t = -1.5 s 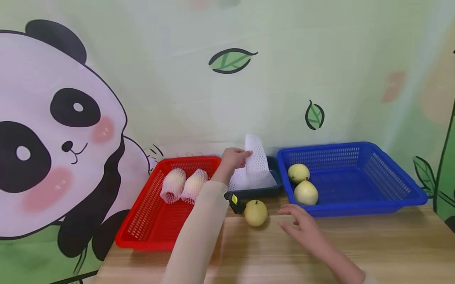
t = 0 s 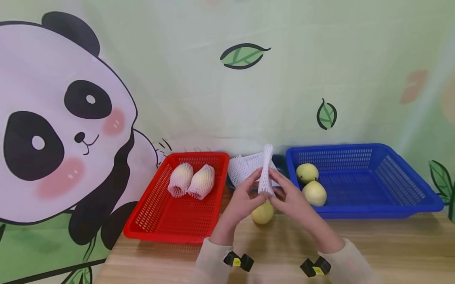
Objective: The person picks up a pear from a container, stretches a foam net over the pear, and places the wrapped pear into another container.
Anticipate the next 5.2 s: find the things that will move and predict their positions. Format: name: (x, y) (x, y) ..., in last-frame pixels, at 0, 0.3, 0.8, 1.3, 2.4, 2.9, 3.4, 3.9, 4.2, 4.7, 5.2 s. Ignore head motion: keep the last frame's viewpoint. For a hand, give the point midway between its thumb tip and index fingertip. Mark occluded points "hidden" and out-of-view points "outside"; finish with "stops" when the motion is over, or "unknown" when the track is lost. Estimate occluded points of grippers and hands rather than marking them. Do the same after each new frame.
white foam net: (266, 173) (264, 179) (265, 188) (272, 209) (272, 216) (264, 206) (262, 205) (261, 206) stops
left hand: (259, 176) (252, 175) (245, 182) (253, 211) (252, 226) (251, 215) (251, 215) (253, 218) (251, 209) (253, 205) (253, 204)
right hand: (263, 177) (268, 177) (274, 177) (272, 199) (279, 212) (277, 210) (272, 211) (268, 210) (267, 206) stops

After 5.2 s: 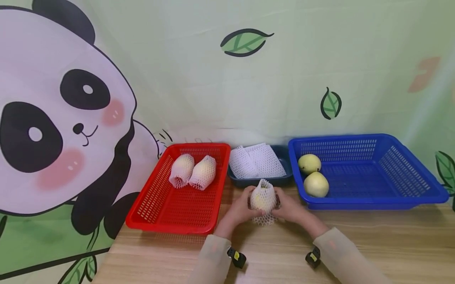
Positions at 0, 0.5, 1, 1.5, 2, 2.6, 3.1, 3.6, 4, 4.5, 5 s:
yellow pear: (263, 200) (263, 197) (263, 195) (259, 188) (240, 178) (207, 167) (200, 174) (198, 187) (200, 194) (203, 201) (202, 202)
white foam net: (263, 201) (263, 199) (263, 198) (259, 191) (241, 180) (207, 168) (198, 177) (197, 191) (198, 197) (201, 204) (201, 205)
left hand: (254, 196) (255, 193) (255, 187) (250, 180) (233, 171) (204, 163) (197, 169) (200, 176) (202, 185) (204, 193) (204, 192)
right hand: (266, 197) (265, 193) (268, 192) (282, 202) (272, 208) (243, 208) (213, 218) (202, 222) stops

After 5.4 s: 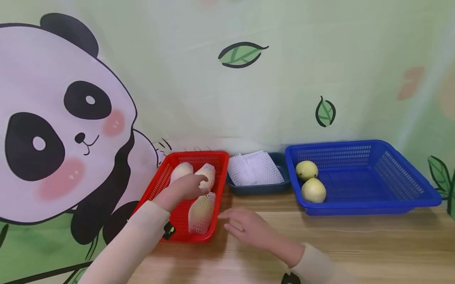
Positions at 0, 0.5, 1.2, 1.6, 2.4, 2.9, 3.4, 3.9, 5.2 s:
yellow pear: (306, 170) (306, 170) (306, 170) (306, 170) (306, 170) (305, 171) (304, 171) (305, 171) (311, 154)
left hand: (209, 185) (241, 188) (290, 191) (307, 194) (304, 201) stops
right hand: (221, 214) (267, 178) (294, 133) (296, 135) (295, 163) (294, 165) (294, 169) (295, 170) (300, 154)

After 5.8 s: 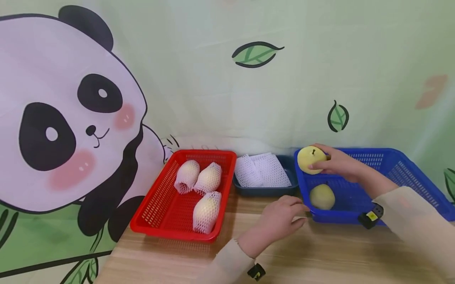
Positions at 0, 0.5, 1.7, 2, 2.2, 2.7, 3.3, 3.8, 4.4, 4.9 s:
yellow pear: (311, 159) (282, 188) (268, 211) stops
left hand: (298, 210) (253, 209) (239, 213) unknown
right hand: (300, 155) (273, 181) (260, 203) (261, 202) (261, 201) (262, 201) (270, 202) (273, 221) (271, 230) (271, 226)

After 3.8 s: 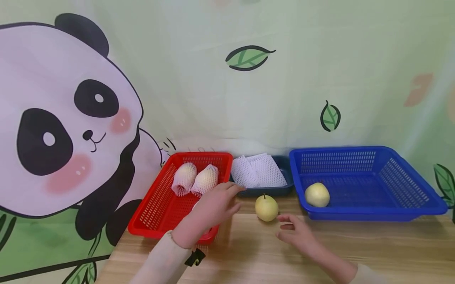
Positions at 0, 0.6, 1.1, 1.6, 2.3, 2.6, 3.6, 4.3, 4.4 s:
white foam net: (267, 170) (267, 170) (267, 170) (275, 178) (274, 177) (271, 174) (267, 164) (278, 170) (278, 170)
left hand: (240, 193) (261, 169) (273, 163) (275, 168) (272, 172) (268, 164) (254, 156) (257, 166) (258, 169)
right hand: (270, 219) (267, 229) (268, 225) (271, 225) (272, 225) (274, 222) (268, 196) (270, 188) (271, 187)

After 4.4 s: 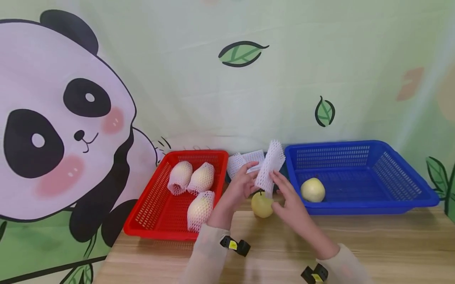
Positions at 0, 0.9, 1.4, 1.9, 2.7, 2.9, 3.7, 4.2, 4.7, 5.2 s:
white foam net: (269, 168) (269, 172) (272, 182) (269, 187) (266, 198) (267, 205) (262, 197) (262, 199) (262, 205) (263, 207)
left hand: (253, 166) (261, 175) (257, 177) (250, 179) (252, 189) (252, 209) (251, 207) (254, 208) (252, 213) (246, 195)
right hand: (266, 184) (266, 179) (274, 179) (278, 179) (269, 201) (274, 211) (268, 199) (268, 203) (269, 210) (270, 193)

